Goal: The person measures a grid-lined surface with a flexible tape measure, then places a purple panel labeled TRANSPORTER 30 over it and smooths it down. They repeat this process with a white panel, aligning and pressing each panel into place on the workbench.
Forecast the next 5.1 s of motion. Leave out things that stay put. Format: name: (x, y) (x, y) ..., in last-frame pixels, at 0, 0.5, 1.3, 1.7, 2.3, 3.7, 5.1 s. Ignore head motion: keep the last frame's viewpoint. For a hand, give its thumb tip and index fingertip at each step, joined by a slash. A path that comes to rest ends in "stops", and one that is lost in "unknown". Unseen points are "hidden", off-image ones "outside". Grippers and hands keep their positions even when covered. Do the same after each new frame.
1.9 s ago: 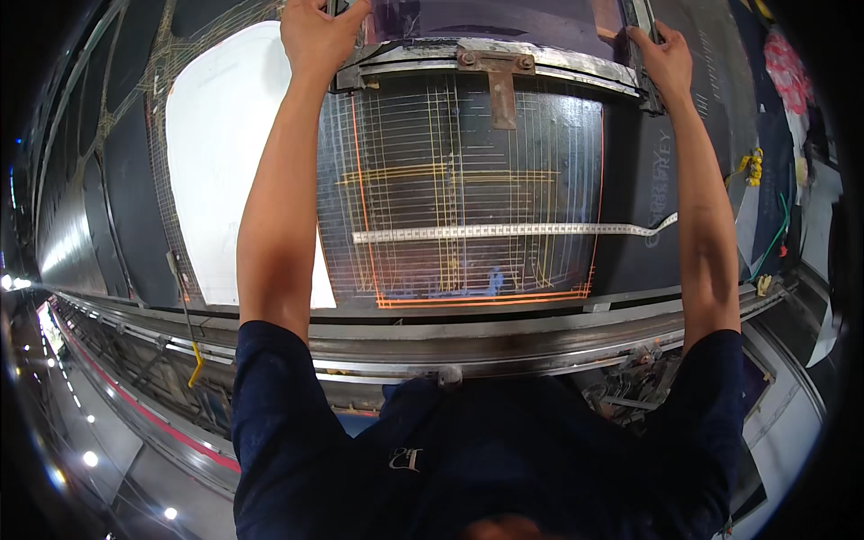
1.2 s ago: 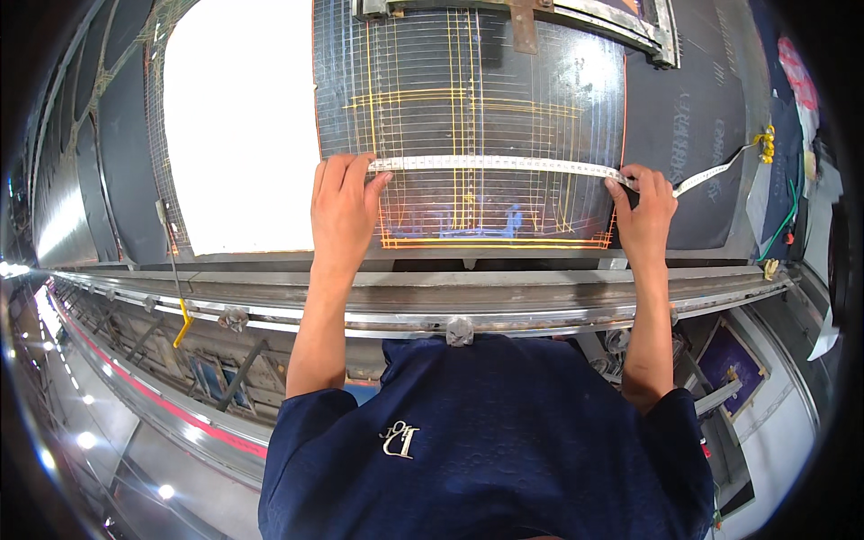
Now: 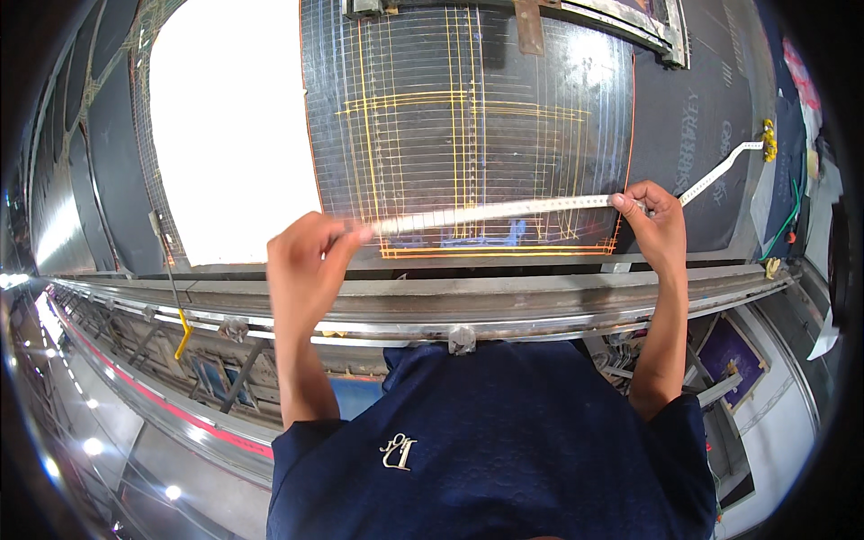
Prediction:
white flexible tape measure: (560, 204) (559, 184) (556, 183) (561, 183) (561, 180) (704, 175) (704, 175)
purple printing screen with metal frame: (594, 11) (594, 11) (594, 11) (594, 11) (594, 11) outside (509, 79)
left hand: (364, 233)/(353, 233) (371, 180)/(358, 191) (371, 179)/(359, 187) (367, 181)/(354, 189) (364, 181)/(327, 146) (337, 81)/(303, 67) (463, 251)/(464, 201)
right hand: (612, 194)/(622, 204) (604, 182)/(617, 197) (604, 180)/(614, 193) (602, 184)/(614, 194) (616, 181)/(644, 148) (675, 119)/(684, 93) (559, 258)/(562, 217)

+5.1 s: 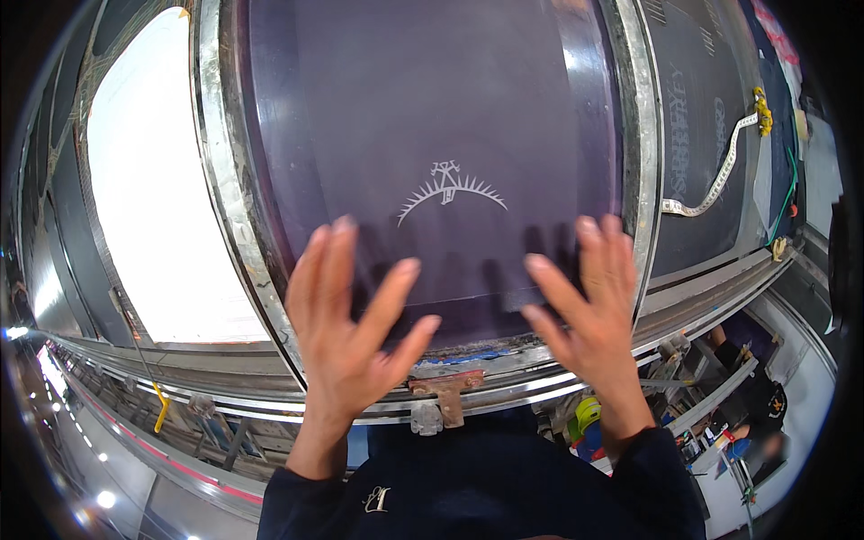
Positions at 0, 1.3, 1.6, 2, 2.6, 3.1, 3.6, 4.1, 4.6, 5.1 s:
white flexible tape measure: (715, 186) (715, 186) (715, 186) (715, 186) (715, 186) (521, 216) (579, 241) (524, 212) stops
purple printing screen with metal frame: (435, 94) (427, 100) (562, 63) (540, 10) outside (441, 11) stops
left hand: (409, 320)/(395, 264) (311, 315)/(255, 279) (415, 308)/(346, 268) (396, 285)/(327, 238) (233, 33)/(213, 28) (293, 268)/(277, 275) (223, 346)/(224, 353) (276, 255)/(272, 263) (274, 253)/(270, 261) (272, 253)/(266, 260)
right hand: (532, 309)/(527, 262) (628, 228)/(667, 181) (697, 216)/(724, 185) (716, 180)/(741, 148) outside (601, 215)/(619, 188) (599, 246)/(611, 232) (606, 203)/(624, 201) (603, 202)/(625, 199) (598, 206)/(621, 201)

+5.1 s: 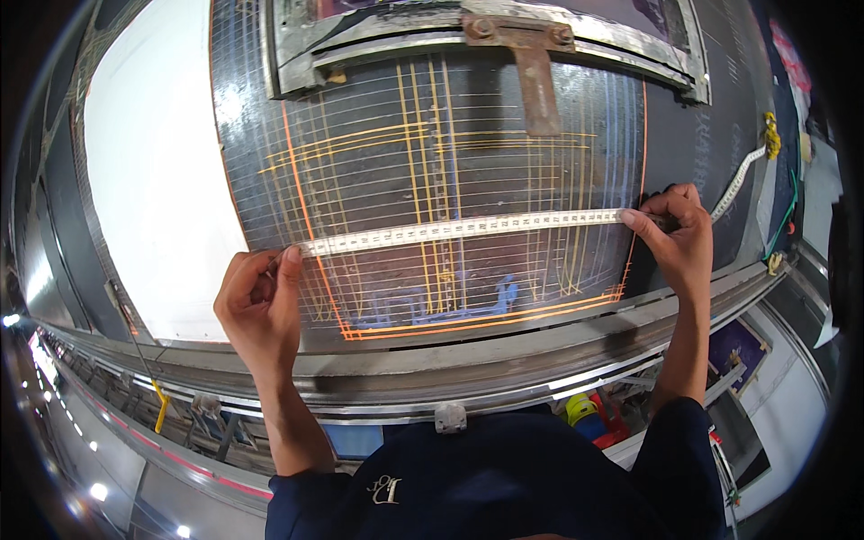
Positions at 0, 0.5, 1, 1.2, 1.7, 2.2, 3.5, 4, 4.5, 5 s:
white flexible tape measure: (553, 219) (549, 220) (551, 222) (552, 218) (550, 219) (548, 217) (742, 194) stops
purple printing screen with metal frame: (499, 11) (499, 11) (499, 11) (499, 11) (499, 11) (499, 11) outside (510, 14) (489, 92) (486, 95)
left hand: (294, 250)/(286, 256) (290, 253)/(283, 262) (293, 253)/(287, 259) (297, 252)/(289, 257) (295, 251)/(285, 256) (296, 248)/(279, 256) outside (313, 202)/(258, 177) (318, 296)/(277, 266) (445, 309)/(445, 257)
right hand: (624, 218)/(643, 214) (623, 222)/(642, 215) (625, 219)/(644, 216) (628, 217)/(647, 215) (624, 220)/(642, 215) (621, 218)/(643, 208) (691, 18)/(708, 10) (675, 180)/(706, 137) (635, 262)/(678, 218) (590, 284)/(599, 233)

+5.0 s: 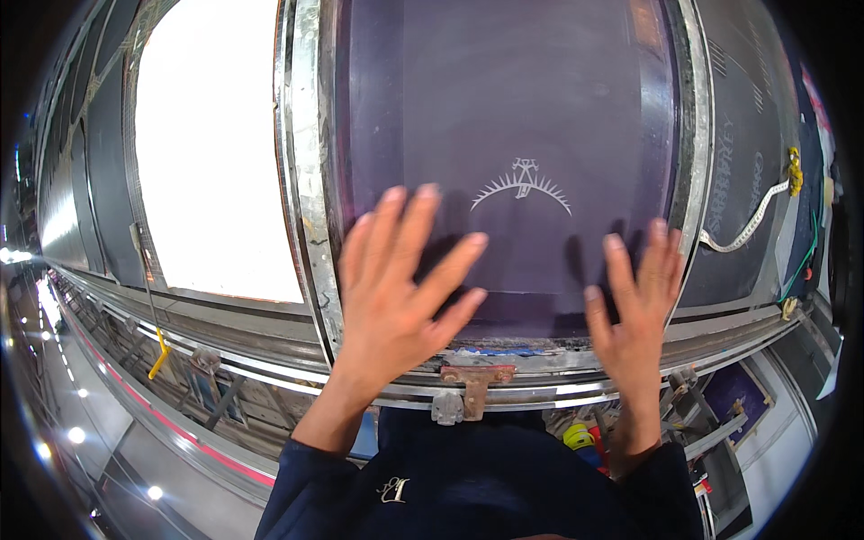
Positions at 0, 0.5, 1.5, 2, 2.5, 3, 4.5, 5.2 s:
purple printing screen with metal frame: (513, 88) (513, 88) (513, 88) (513, 88) (512, 52) (488, 4) (266, 99) (302, 114)
left hand: (458, 293)/(465, 239) (478, 296)/(484, 233) unknown
right hand: (602, 292)/(615, 239) (539, 296)/(544, 242) (543, 292)/(550, 240) (574, 272)/(576, 232) (650, 163)/(688, 138) (702, 183)/(750, 149) (366, 207)/(420, 143) (381, 246)/(440, 172)

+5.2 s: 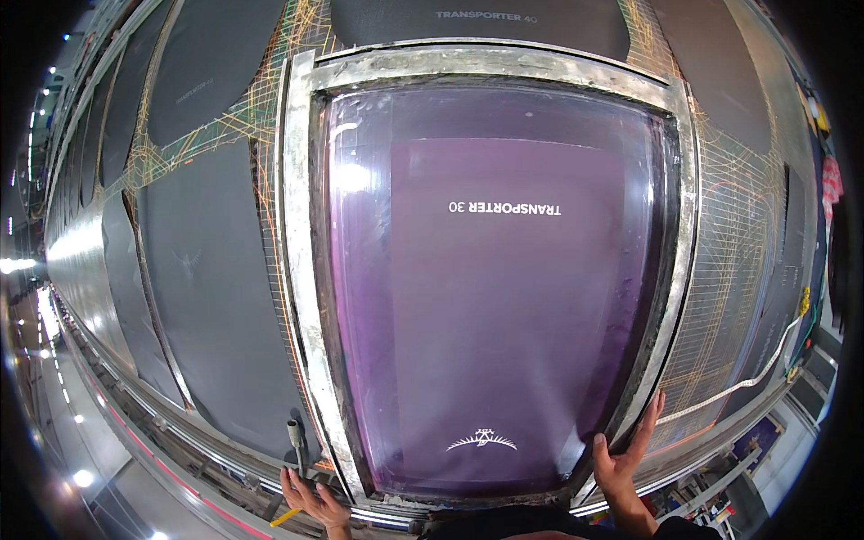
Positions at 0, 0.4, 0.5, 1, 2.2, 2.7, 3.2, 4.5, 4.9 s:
purple printing screen with metal frame: (493, 297) (493, 297) (486, 296) (488, 302) (488, 302) (488, 302) (485, 293) (462, 315) (376, 336)
left hand: (317, 486)/(288, 469) (319, 482)/(288, 468) (319, 482)/(287, 467) (319, 481)/(287, 466) (316, 483)/(288, 466) (317, 472)/(295, 463) (361, 455)/(336, 437) (328, 461)/(293, 443) (279, 450)/(253, 438)
right hand: (603, 437)/(654, 398) (604, 436)/(653, 399) (602, 437)/(652, 399) (588, 393)/(604, 343) (512, 304)/(518, 219) (524, 304)/(531, 238) (580, 426)/(631, 395) (569, 443)/(611, 399) (490, 476)/(540, 434)

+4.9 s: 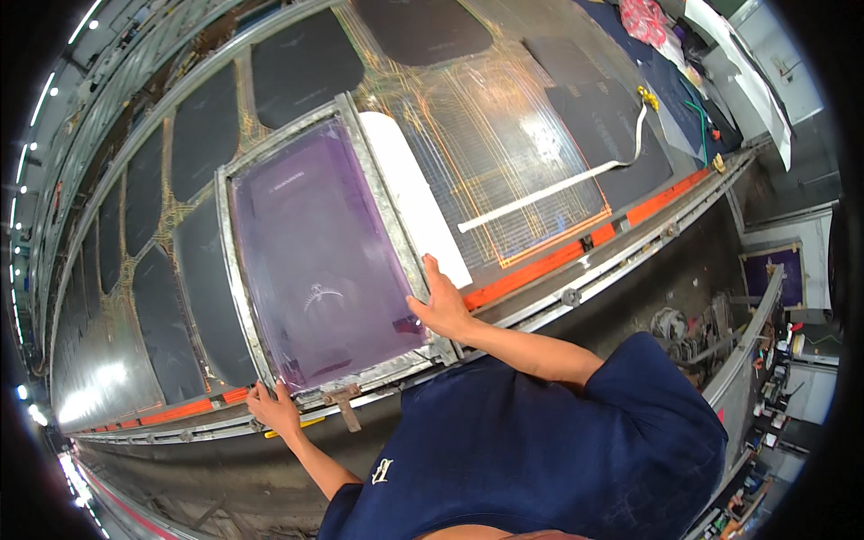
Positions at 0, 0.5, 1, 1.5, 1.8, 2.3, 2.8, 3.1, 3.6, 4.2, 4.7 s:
white flexible tape measure: (567, 184) (571, 181) (576, 182) (582, 176) (571, 159) (506, 89) (503, 93) (499, 93) (502, 89) (502, 85) (525, 74)
purple printing screen with metal frame: (317, 250) (297, 254) stops
left hand: (279, 384)/(259, 382) (461, 239)/(452, 227) (457, 237)/(444, 243) (479, 232)/(474, 231) (465, 149)/(468, 142) (395, 123)/(388, 131) (396, 126)/(389, 133) (395, 126)/(389, 132) (395, 127)/(387, 133) (394, 127)/(387, 134) (427, 114)/(416, 94)
right hand: (411, 298)/(430, 256) (531, 218)/(525, 207) (547, 191)/(538, 179) (533, 200)/(522, 186) (578, 171)/(578, 176) (529, 80)/(538, 83) (527, 87)/(540, 88) (526, 85)/(540, 87) (526, 86)/(536, 86) (524, 86)/(537, 87) (495, 98)/(482, 77)

